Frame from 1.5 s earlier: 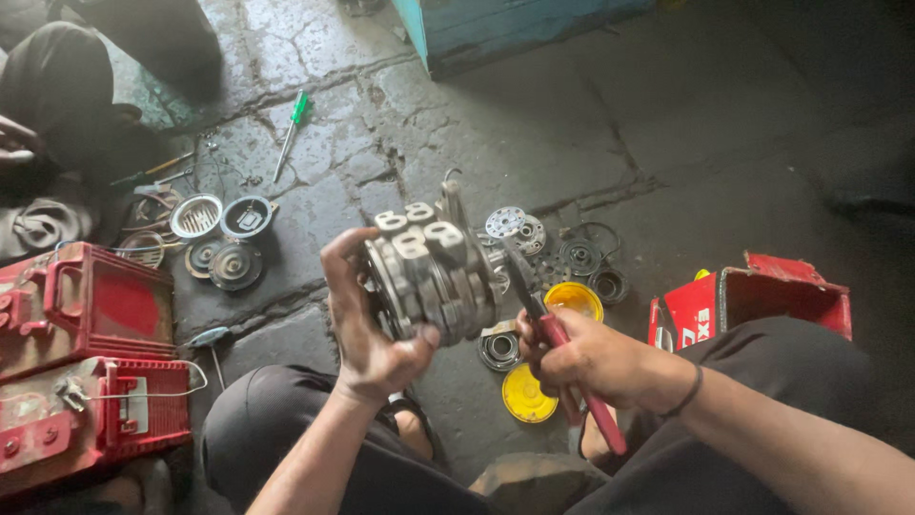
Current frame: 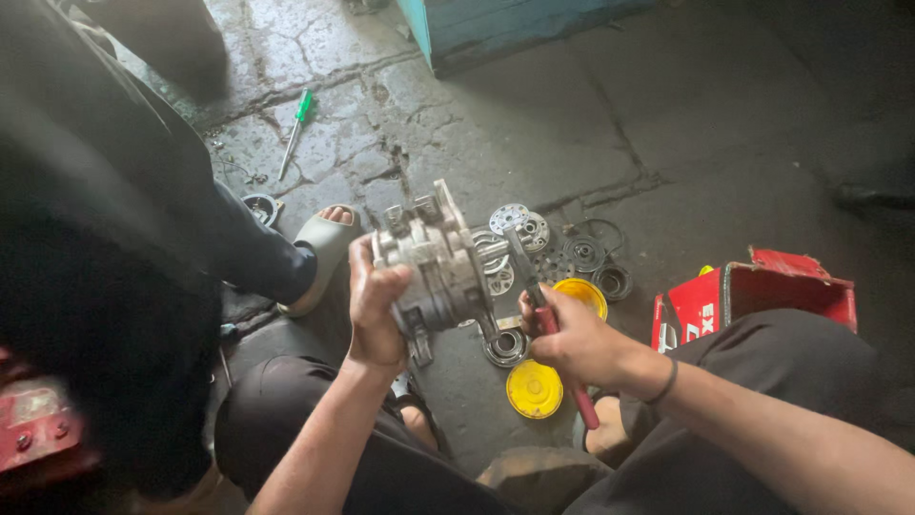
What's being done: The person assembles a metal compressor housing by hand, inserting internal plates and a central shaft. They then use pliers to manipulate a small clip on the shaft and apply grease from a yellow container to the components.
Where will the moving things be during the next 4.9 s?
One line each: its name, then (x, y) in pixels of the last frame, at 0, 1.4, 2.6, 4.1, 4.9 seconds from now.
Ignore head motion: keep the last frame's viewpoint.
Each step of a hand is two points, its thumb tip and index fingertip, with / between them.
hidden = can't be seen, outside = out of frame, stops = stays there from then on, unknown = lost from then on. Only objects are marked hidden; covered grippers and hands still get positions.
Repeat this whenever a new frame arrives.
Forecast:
metal compressor housing with shaft: (433, 275) (431, 296) (433, 273) (441, 320) (459, 297)
red-handled pliers: (549, 323) (548, 294) (547, 315) (567, 280) (567, 349)
left hand: (404, 274)/(395, 232) (378, 255)/(445, 264) (399, 266)/(416, 245) (402, 273)/(447, 282) (481, 361)/(412, 251)
right hand: (537, 352)/(530, 322) (549, 319)/(550, 291) (537, 348)/(526, 325) (561, 297)/(559, 271) (531, 330)/(539, 342)

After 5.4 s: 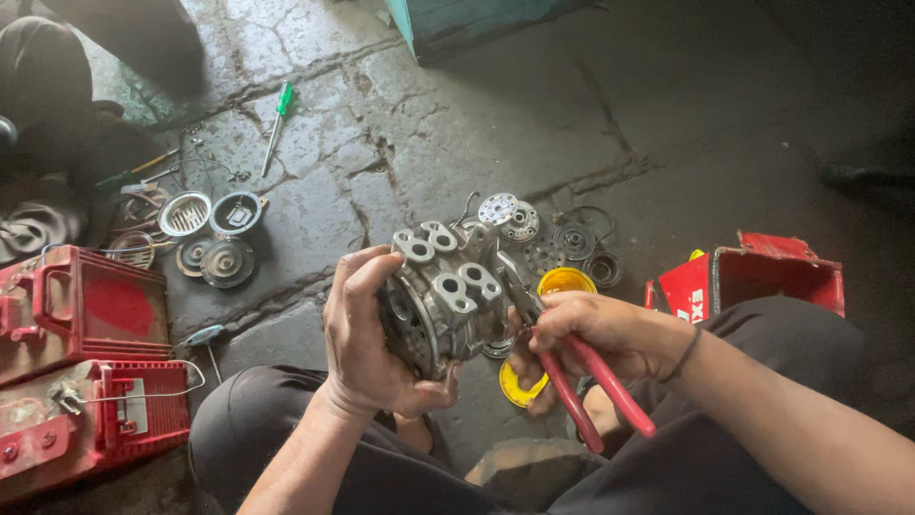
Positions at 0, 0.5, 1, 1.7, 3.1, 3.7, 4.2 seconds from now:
metal compressor housing with shaft: (445, 299) (412, 280) (382, 273) (412, 269) (398, 261) (418, 289) (437, 285)
red-handled pliers: (562, 343) (559, 322) (572, 264) (518, 261) (528, 257) (566, 226) (620, 155)
left hand: (459, 359)/(392, 257) (402, 307)/(359, 238) (316, 256)/(361, 231) (350, 241)/(404, 222) (324, 242)/(386, 211) (339, 258)/(398, 231) (362, 253)/(424, 233)
right hand: (535, 339)/(512, 335) (550, 327)/(491, 311) (559, 288)/(535, 225) (522, 272)/(525, 222) (518, 262)/(535, 242) (548, 218)/(583, 190) (558, 165)/(594, 155)

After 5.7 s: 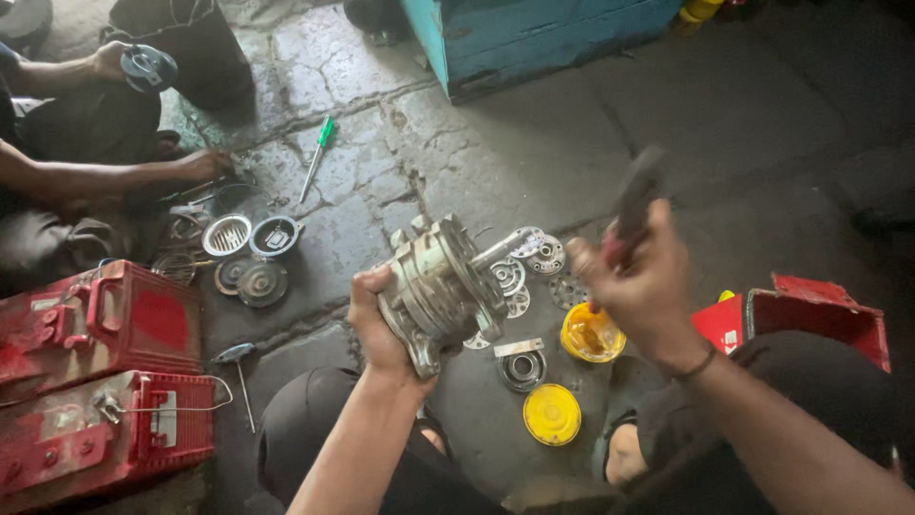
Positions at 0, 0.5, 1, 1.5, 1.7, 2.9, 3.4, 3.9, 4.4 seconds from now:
metal compressor housing with shaft: (442, 293) (454, 295) (451, 290) (454, 295) (449, 291) (431, 278) (432, 279) (435, 278) (445, 312)
red-handled pliers: (625, 233) (589, 223) (617, 169) (565, 217) (548, 230) (568, 295) (539, 295) (619, 217) (566, 231)
left hand: (377, 269)/(431, 250) (389, 261)/(451, 246) (384, 268)/(450, 246) (384, 260)/(452, 242) (382, 264)/(444, 244) (363, 254)/(434, 241) (373, 250)/(446, 243) (371, 256)/(441, 244) (374, 276)/(437, 258)
right hand: (569, 256)/(606, 242) (586, 243)/(606, 193) (572, 210)/(603, 184) (557, 233)/(579, 209) (551, 248)/(559, 224) (547, 293)/(577, 276) (542, 297)/(562, 270) (572, 249)/(608, 232) (566, 247)/(593, 218)

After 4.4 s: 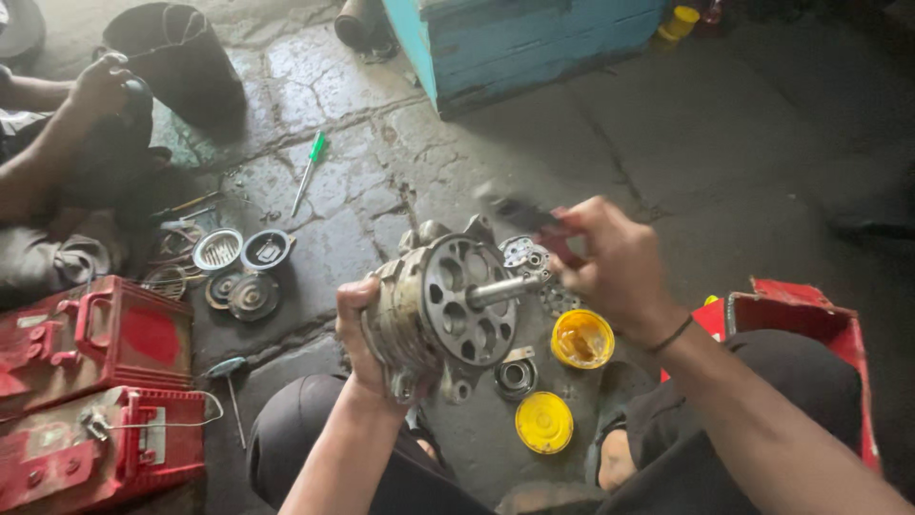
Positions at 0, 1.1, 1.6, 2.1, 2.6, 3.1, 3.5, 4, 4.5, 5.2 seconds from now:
metal compressor housing with shaft: (436, 310) (450, 299) (427, 286) (419, 276) (426, 277) (422, 281) (421, 296) (416, 278) (426, 275) (432, 273)
red-handled pliers: (553, 232) (621, 213) (559, 320) (526, 301) (530, 305) (529, 290) (528, 274) (517, 284) (519, 282) (528, 294)
left hand: (367, 276)/(428, 259) (416, 295)/(412, 259) (415, 305)/(374, 251) (405, 296)/(362, 251) (432, 298)/(367, 249) (377, 277)/(379, 256) (365, 266)/(431, 262) (377, 287)/(366, 260) (402, 284)/(368, 253) (429, 295)/(373, 255)
right hand: (553, 247)/(578, 219) (589, 235)/(588, 220) (555, 343)/(535, 333) (527, 336)/(504, 308) (530, 332)/(515, 323) (542, 314)/(518, 278) (545, 287)/(529, 255) (531, 308)/(509, 281) (531, 312)/(508, 287) (530, 331)/(510, 309)

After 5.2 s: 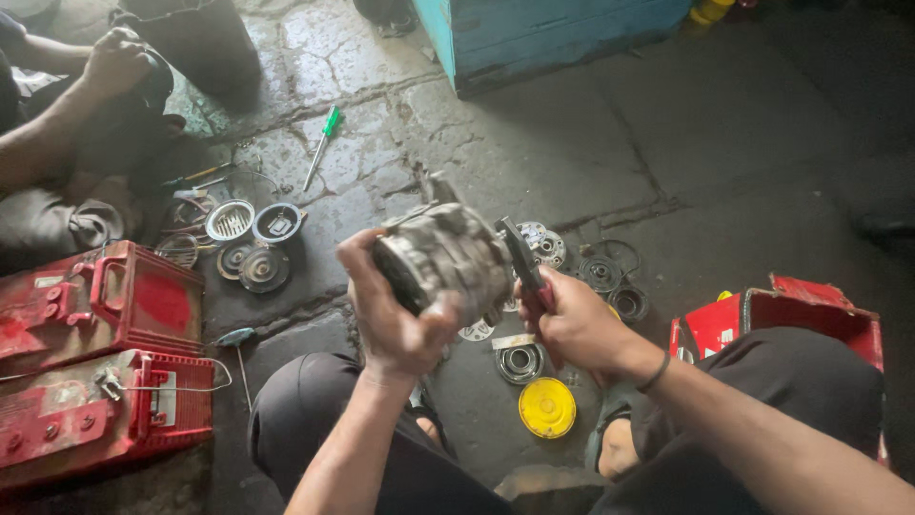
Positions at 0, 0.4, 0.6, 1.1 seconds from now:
metal compressor housing with shaft: (443, 262) (445, 266) (434, 276) (429, 274)
red-handled pliers: (538, 286) (541, 274) (541, 267) (535, 266)
left hand: (440, 283)/(383, 242) (431, 272)/(391, 237) (391, 256)/(411, 246) (383, 252)/(445, 249)
right hand: (538, 323)/(519, 300) (557, 309)/(530, 287) (556, 291)/(536, 265) (547, 285)/(531, 263)

